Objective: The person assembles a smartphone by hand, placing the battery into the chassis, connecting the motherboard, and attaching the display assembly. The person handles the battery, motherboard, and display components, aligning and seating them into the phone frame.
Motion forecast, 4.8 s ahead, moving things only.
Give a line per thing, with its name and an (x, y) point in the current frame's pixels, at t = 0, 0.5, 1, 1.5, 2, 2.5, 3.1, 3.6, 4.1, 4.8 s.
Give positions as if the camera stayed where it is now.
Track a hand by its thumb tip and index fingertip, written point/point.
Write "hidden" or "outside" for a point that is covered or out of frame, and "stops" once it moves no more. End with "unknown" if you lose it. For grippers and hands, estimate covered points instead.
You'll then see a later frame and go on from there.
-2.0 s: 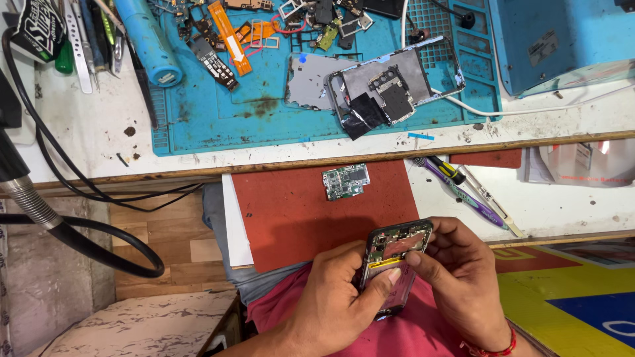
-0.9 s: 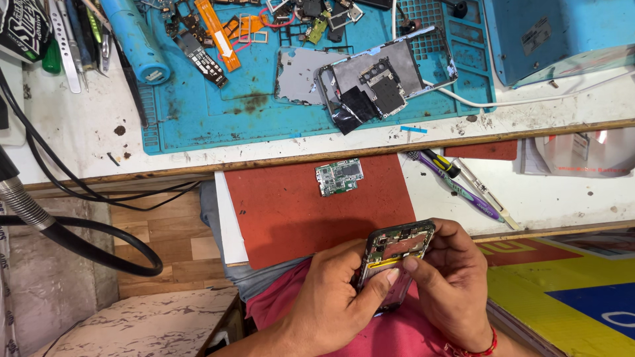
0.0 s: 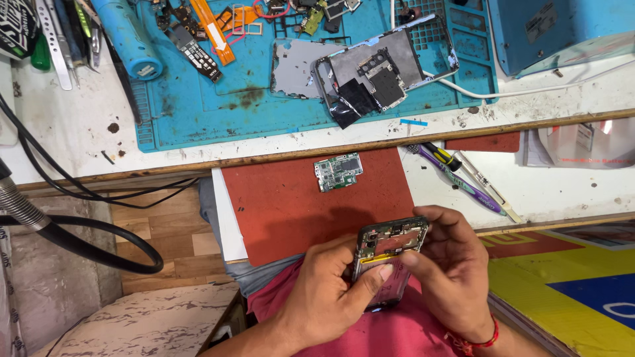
opened smartphone with battery: (387, 263) (378, 261) (378, 261) (382, 259) (383, 261) (383, 262) (380, 254) (367, 247) (325, 244) (335, 292)
left hand: (387, 267)/(395, 243) (379, 261)/(381, 245) (380, 257)/(383, 241) (382, 258)/(379, 246) (380, 258)/(382, 248) (381, 259)/(382, 247) (378, 253)/(379, 236) (364, 246)/(373, 225) (318, 249)/(341, 229) (263, 275)/(321, 223)
right hand: (404, 253)/(417, 216) (397, 242)/(408, 193) (385, 243)/(391, 193) (381, 240)/(392, 199) (398, 240)/(400, 198) (382, 246)/(395, 196) (396, 231)/(406, 189) (385, 243)/(395, 191) (361, 270)/(355, 247) (374, 304)/(342, 279)

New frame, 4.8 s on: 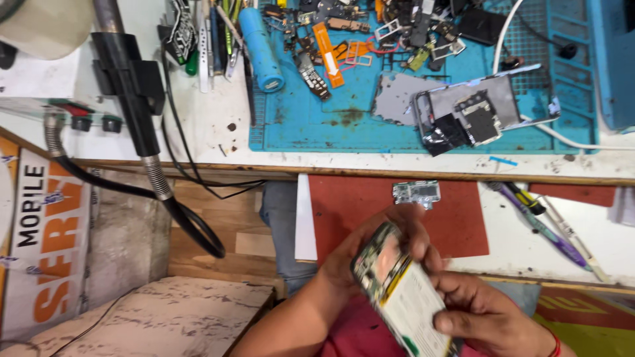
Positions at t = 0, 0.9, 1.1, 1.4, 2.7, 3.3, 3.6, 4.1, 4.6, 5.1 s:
opened smartphone with battery: (407, 296) (411, 311) (407, 288) (392, 268) (397, 275) (404, 269) (406, 274) (402, 275) stops
left hand: (356, 259)/(413, 226) (393, 295)/(399, 292) (400, 283)/(402, 268) (402, 250)/(397, 246) (390, 281)/(389, 258) (395, 263)/(393, 250) (403, 268)/(397, 256) (396, 274)/(394, 257) stops
right hand: (438, 321)/(404, 291) (439, 324)/(415, 310) (432, 305)/(411, 275) (420, 300)/(408, 273) (424, 312)/(426, 281) (430, 295)/(418, 270) (423, 308)/(419, 272) (430, 286)/(422, 286) (426, 287)/(421, 286) (426, 291)/(422, 289)

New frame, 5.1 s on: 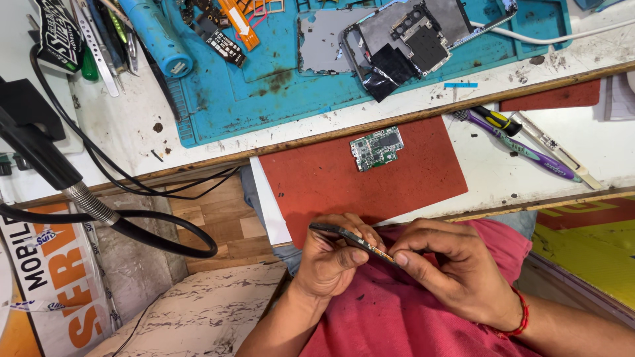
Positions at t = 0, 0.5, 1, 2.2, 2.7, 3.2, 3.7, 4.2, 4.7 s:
opened smartphone with battery: (371, 253) (371, 253) (371, 252) (373, 245) (374, 245) (365, 219) (388, 192) (323, 224) (324, 246)
left hand: (361, 256)/(357, 237) (362, 256)/(359, 239) (363, 254)/(360, 236) (367, 243)/(366, 230) (368, 243)/(365, 231) (357, 199)/(351, 191) (367, 210)/(375, 197) (337, 232)/(325, 172) (317, 240)/(338, 196)
right hand: (399, 259)/(397, 257) (400, 258)/(396, 257) (400, 257)/(397, 256) (401, 246)/(399, 247) (401, 248)/(400, 249) (401, 246)/(392, 227) (413, 228)/(405, 212) (357, 287)/(345, 253) (467, 132)/(484, 123)

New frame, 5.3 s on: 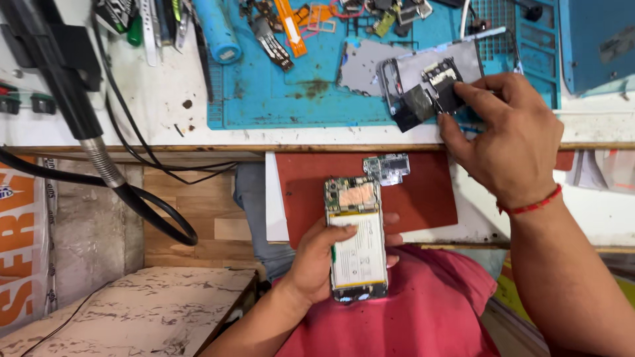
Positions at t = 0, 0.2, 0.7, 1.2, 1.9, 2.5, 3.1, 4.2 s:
opened smartphone with battery: (355, 238) (354, 229) (366, 226) (385, 237) (390, 241) (388, 241) (392, 243) (385, 243)
black motherboard cover with graphite flap: (435, 92) (439, 90) (496, 127) (390, 210) (397, 211) stops
left hand: (351, 225)/(378, 202) (346, 216)/(380, 198) (362, 224)/(385, 200) (381, 239)/(398, 197) (375, 238)/(398, 205) (372, 236)/(398, 205) (375, 229)/(400, 212) (361, 216)/(391, 211)
right hand: (447, 116)/(460, 86) (472, 111)/(467, 93) (521, 139)/(546, 115) (421, 212)/(416, 194) (429, 208)/(429, 191) (429, 209)/(427, 195) (433, 214)/(427, 203) (422, 211)/(418, 198)

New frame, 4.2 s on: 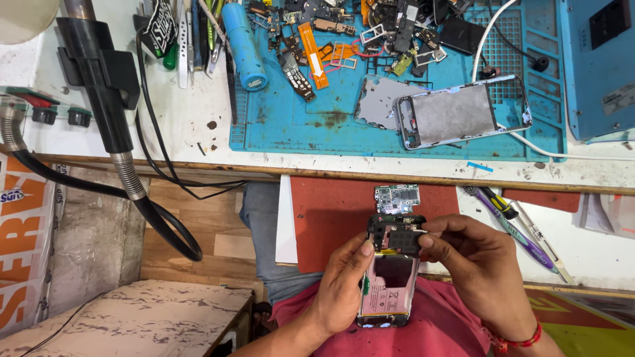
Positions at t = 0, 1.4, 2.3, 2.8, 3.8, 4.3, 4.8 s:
left hand: (369, 243)/(397, 240) (378, 249)/(398, 242) (372, 243)/(397, 242) (359, 232)/(395, 243) (372, 238)/(398, 239) (369, 235)/(396, 232) (362, 236)/(391, 238)
right hand: (426, 242)/(422, 229) (396, 255)/(394, 220) (400, 243)/(407, 224) (394, 242)/(397, 223) (412, 254)/(419, 225) (436, 269)/(447, 234) (428, 275)/(435, 239)

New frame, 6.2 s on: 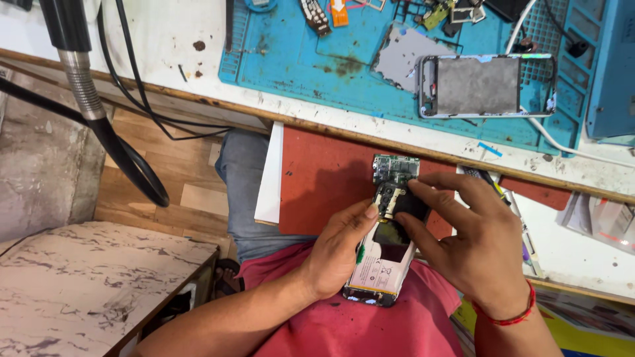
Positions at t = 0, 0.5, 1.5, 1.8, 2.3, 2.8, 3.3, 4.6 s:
opened smartphone with battery: (388, 246) (396, 246) (366, 225) (345, 216) (343, 216) (344, 208) (366, 212) (361, 250)
black motherboard cover with graphite flap: (399, 211) (406, 214) (369, 192) (346, 183) (342, 183) (343, 176) (367, 176) (373, 211)
small green circuit board: (396, 169) (396, 169) (396, 169) (396, 169) (408, 180) (550, 222) hidden hidden
light blue phone housing frame: (486, 86) (486, 86) (486, 86) (486, 86) (486, 86) (486, 86) (486, 86) (472, 197)
left hand: (374, 209)/(396, 217) (389, 212)/(410, 213) (344, 193)/(365, 190) (323, 187)/(341, 184) (319, 187)/(339, 183) (322, 179)/(341, 176) (342, 176)/(364, 174) (343, 201)/(373, 201)
right hand: (406, 217)/(415, 183) (431, 213)/(439, 186) (378, 253)/(385, 225) (455, 210)/(465, 195) (407, 197)/(435, 175) (540, 236)/(579, 223) (586, 197)/(607, 189) (494, 243)/(473, 178)

